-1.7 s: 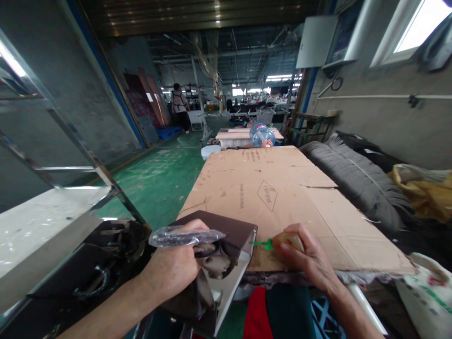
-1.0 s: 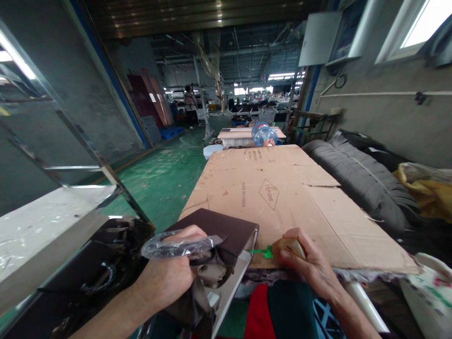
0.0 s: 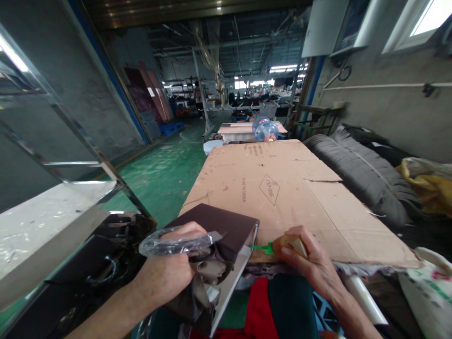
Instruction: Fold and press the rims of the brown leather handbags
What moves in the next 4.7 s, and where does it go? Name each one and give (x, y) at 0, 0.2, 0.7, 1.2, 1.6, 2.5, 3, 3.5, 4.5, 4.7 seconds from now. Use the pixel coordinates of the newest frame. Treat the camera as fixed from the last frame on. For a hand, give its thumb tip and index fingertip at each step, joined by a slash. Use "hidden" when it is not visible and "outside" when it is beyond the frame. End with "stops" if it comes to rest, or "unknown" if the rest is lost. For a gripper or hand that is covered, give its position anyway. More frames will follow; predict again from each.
glue bottle with green nozzle: (286, 248) (287, 246) (288, 246) (285, 248) (287, 250) (287, 254) (281, 261) (283, 258) (285, 262) (287, 259)
left hand: (204, 257)/(208, 251) (203, 256)/(209, 253) (201, 259)/(209, 258) (200, 260)/(208, 259) (197, 264)/(210, 261) (192, 270)/(206, 275) stops
right hand: (285, 247)/(285, 239) (286, 247)/(288, 239) (285, 248)/(288, 238) (284, 248)/(287, 240) (284, 250)/(287, 242) (285, 250)/(286, 246) (282, 258)/(283, 254) (282, 255)/(284, 250) stops

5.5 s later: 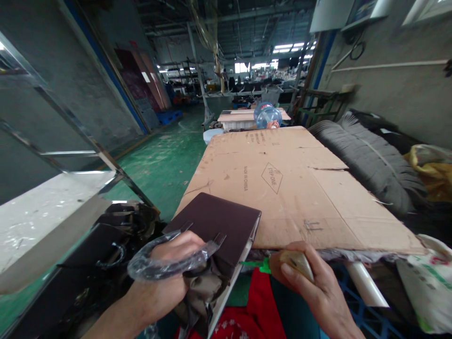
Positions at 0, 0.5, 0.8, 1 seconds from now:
glue bottle with green nozzle: (288, 266) (285, 273) (282, 280) (280, 305)
right hand: (286, 267)/(285, 262) (282, 278)/(283, 269) (281, 285)/(283, 273) (277, 302)/(276, 290)

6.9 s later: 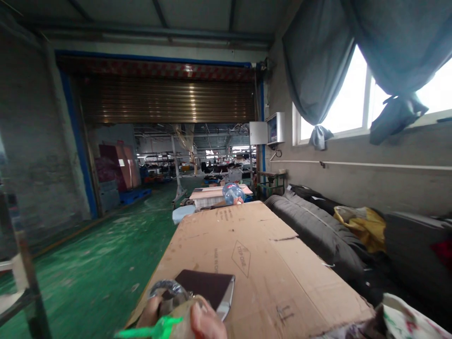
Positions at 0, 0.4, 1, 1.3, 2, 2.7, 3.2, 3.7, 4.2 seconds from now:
brown leather handbag with plastic-wrapped handles: hidden hidden (174, 332) (177, 335) outside outside (166, 324) (145, 296) (170, 310)
glue bottle with green nozzle: hidden outside outside outside outside outside outside (255, 335) outside

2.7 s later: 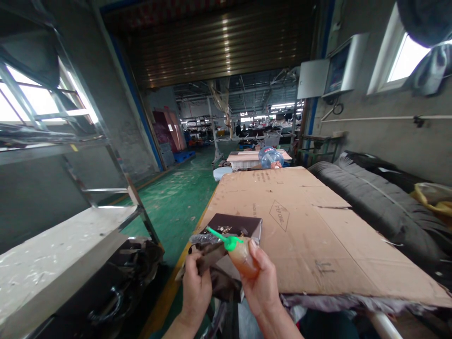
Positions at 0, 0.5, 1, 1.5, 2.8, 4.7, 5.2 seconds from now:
brown leather handbag with plastic-wrapped handles: (223, 254) (222, 242) (205, 221) (224, 235) hidden (237, 272) (236, 272)
glue bottle with green nozzle: (243, 258) (243, 259) (297, 271) (325, 282) (314, 256) (307, 271) (306, 279)
left hand: (208, 263)/(205, 256) (211, 242)/(217, 239) (194, 186)/(197, 186) (218, 210)/(214, 206) unknown
right hand: (252, 242)/(245, 242) (254, 244)/(244, 241) (305, 252)/(296, 252) (334, 262)/(318, 259) (310, 251)/(314, 250) (304, 268)/(307, 262) (303, 278)/(305, 270)

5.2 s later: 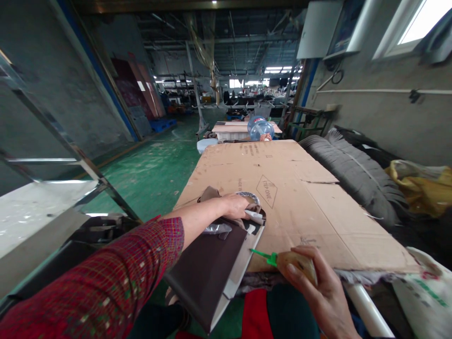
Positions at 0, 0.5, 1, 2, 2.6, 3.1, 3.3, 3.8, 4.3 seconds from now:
glue bottle with green nozzle: (294, 266) (288, 278) (287, 293) (284, 304) (284, 308) (285, 312) (285, 312) (285, 305) (284, 303)
right hand: (291, 267)/(293, 255) (286, 282)/(289, 268) (284, 292)/(285, 276) (281, 309)/(282, 290) (281, 313)/(284, 295) (284, 309)/(285, 295) (283, 311)/(285, 294) (282, 302)/(281, 295) (281, 306)/(281, 297)

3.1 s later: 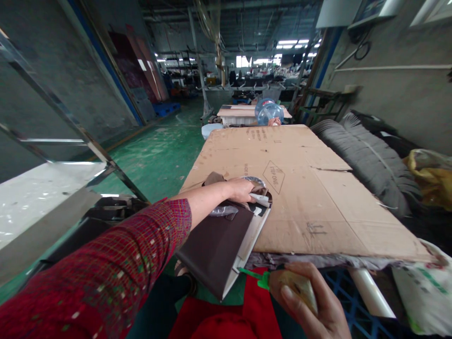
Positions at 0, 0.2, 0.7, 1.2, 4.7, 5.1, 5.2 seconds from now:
brown leather handbag with plastic-wrapped handles: (222, 235) (222, 235) (222, 235) hidden hidden (200, 273) (198, 271)
glue bottle with green nozzle: (291, 289) (291, 288) (291, 282) (290, 281) (306, 273) (296, 271) (296, 268)
right hand: (290, 286)/(291, 273) (289, 288)/(291, 273) (288, 280)/(287, 274) (288, 283)/(287, 275) (304, 269)/(301, 262) (294, 266)/(293, 261) (294, 267)/(293, 260)

